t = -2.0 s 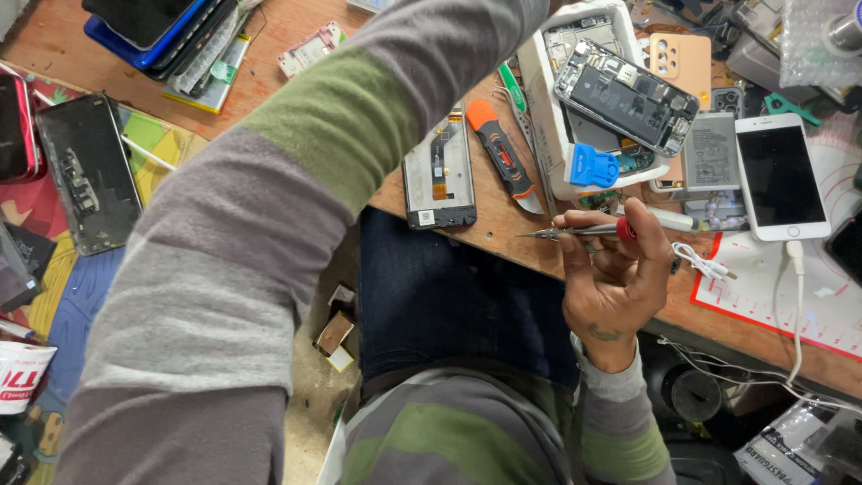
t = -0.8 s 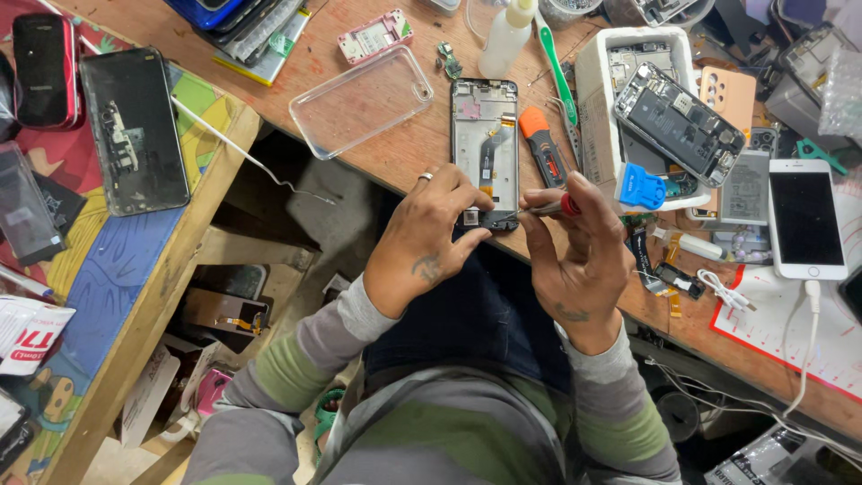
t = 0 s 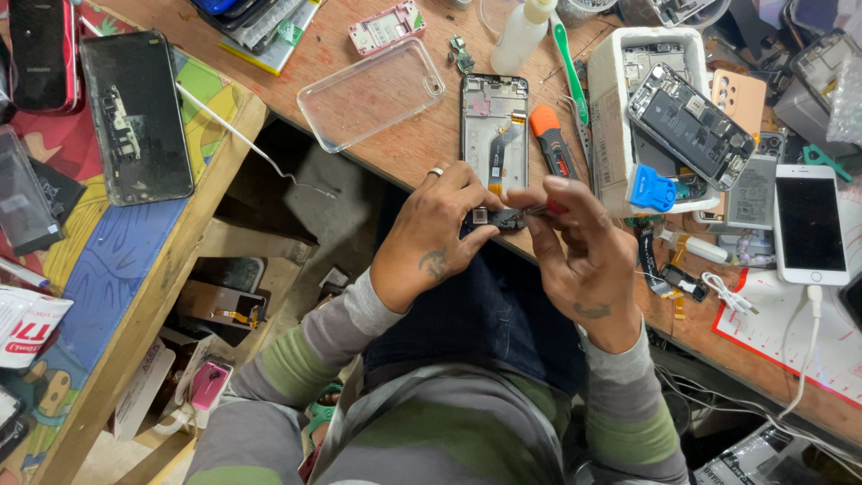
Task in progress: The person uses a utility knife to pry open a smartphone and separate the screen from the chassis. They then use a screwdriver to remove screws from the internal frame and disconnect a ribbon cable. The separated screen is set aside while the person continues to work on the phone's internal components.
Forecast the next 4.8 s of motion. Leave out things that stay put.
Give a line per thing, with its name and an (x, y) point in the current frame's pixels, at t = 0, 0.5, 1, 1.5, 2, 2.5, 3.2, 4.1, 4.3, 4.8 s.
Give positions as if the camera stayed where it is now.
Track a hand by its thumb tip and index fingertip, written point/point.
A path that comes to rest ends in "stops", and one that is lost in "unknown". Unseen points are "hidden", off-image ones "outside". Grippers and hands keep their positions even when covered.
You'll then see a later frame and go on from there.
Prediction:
red-capped precision screwdriver: (541, 209) (550, 209) (548, 214) (582, 216) (540, 212) (514, 210) (518, 198) (513, 198) (516, 200) (522, 198)
left hand: (496, 234)/(495, 206) (488, 239)/(495, 205) (494, 235)/(497, 206) (504, 238)/(504, 212) (480, 239)/(472, 201) (476, 230)/(473, 206) stops
right hand: (527, 215)/(549, 173) (535, 209)/(564, 169) (523, 237)/(569, 192) (581, 217)/(625, 186) (524, 222)/(557, 190) (504, 216)/(529, 184) (519, 189)/(558, 152) (489, 201)/(526, 162) (491, 204)/(531, 166) (497, 201)/(541, 166)

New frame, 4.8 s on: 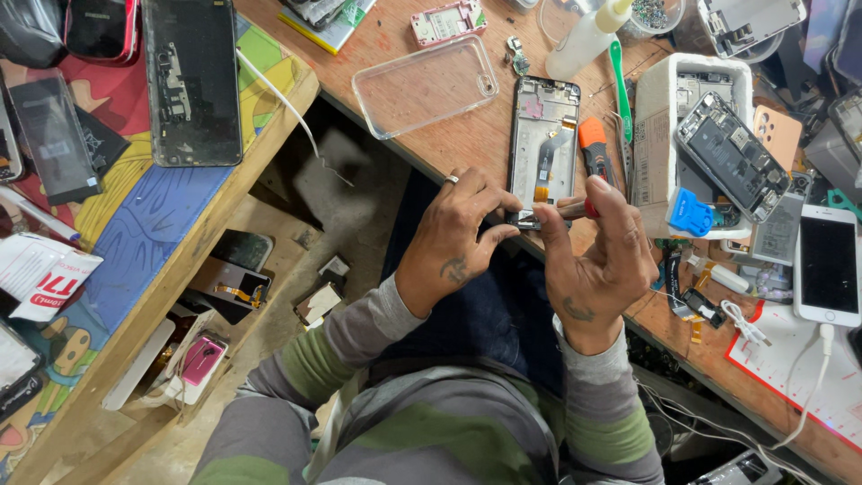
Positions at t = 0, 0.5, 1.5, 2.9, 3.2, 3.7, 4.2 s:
red-capped precision screwdriver: (571, 209) (551, 204) (561, 219) (564, 214) (573, 211) (603, 217) (610, 227)
right hand: (542, 209)/(597, 180) (531, 209)/(562, 177) (542, 216)/(580, 189) (548, 224)/(599, 182) (554, 216)/(615, 178) (581, 223)/(654, 195) (587, 230)/(664, 203)

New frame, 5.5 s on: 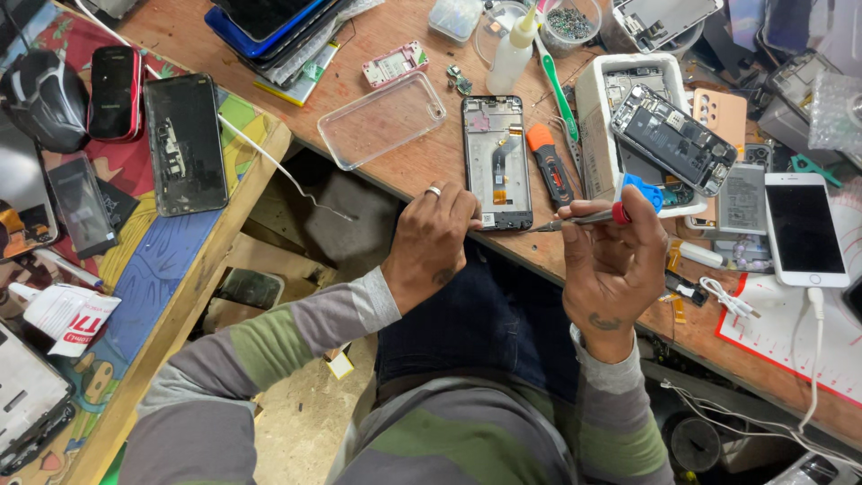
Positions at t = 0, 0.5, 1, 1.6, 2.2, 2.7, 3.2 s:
red-capped precision screwdriver: (587, 220) (587, 224) (585, 225) (557, 223) (529, 206) stops
left hand: (474, 217)/(468, 214) (468, 229)/(473, 218) (472, 219)/(470, 217) (464, 200)/(471, 192) (484, 233)/(478, 187) (491, 229)/(487, 206) (491, 230)/(487, 205)
right hand: (569, 228)/(630, 195) (569, 233)/(631, 195) (569, 232)/(630, 196) (548, 224)/(551, 200) (523, 230)/(526, 205) (528, 228)/(532, 201) (522, 227)/(534, 203)

